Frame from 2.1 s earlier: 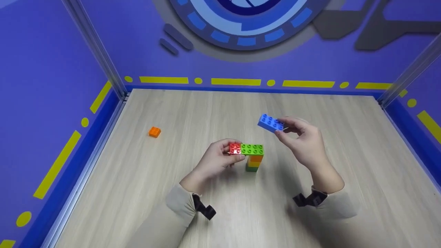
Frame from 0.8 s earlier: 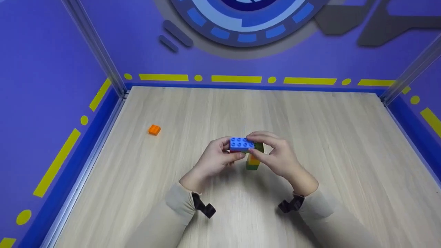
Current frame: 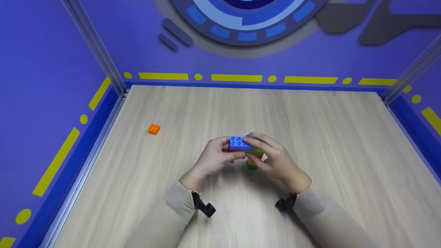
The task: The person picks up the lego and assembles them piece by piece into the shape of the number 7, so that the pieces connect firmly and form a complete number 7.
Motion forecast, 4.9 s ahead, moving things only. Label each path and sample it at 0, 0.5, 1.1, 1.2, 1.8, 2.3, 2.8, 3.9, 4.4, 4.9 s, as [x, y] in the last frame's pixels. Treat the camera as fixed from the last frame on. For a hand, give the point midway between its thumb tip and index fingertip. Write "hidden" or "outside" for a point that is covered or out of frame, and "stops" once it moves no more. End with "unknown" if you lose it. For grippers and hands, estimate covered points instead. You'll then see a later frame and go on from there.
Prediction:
small orange square brick: [154, 129] [154, 129] [154, 129] [154, 129] [154, 129] [154, 129] [155, 127] [155, 128] [170, 117] [205, 108]
left hand: [247, 151] [246, 148] [243, 144] [243, 144] [243, 145] [229, 137] [160, 129] [156, 132] [171, 120] [205, 113]
right hand: [247, 149] [248, 149] [248, 149] [248, 149] [255, 154] stops

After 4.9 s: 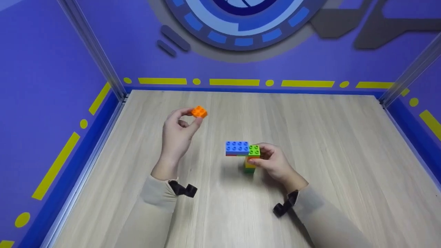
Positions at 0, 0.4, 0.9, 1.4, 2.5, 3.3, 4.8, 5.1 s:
small orange square brick: [199, 112] [235, 126] [254, 141] [256, 146] [254, 145] [255, 147] [252, 144] [250, 142]
left hand: [201, 117] [236, 131] [254, 144] [256, 148] [257, 150] [258, 151] [231, 150] [230, 148]
right hand: [251, 159] [250, 158] [251, 157] [250, 157] [251, 158] [256, 152] [262, 151] [260, 148]

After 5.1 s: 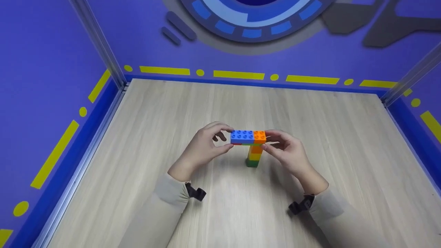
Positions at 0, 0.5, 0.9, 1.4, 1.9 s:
long blue brick: [242, 136] [243, 131] [245, 122] [242, 117] [240, 118]
small orange square brick: [260, 137] [260, 132] [261, 123] [257, 118] [254, 119]
green, yellow and orange brick column with lime plate: [254, 155] [256, 151] [256, 146] [255, 140] [253, 140]
small red square brick: [237, 145] [237, 138] [239, 128] [237, 122] [235, 124]
left hand: [236, 142] [236, 136] [237, 128] [235, 124] [233, 123]
right hand: [265, 143] [266, 139] [267, 131] [264, 128] [260, 130]

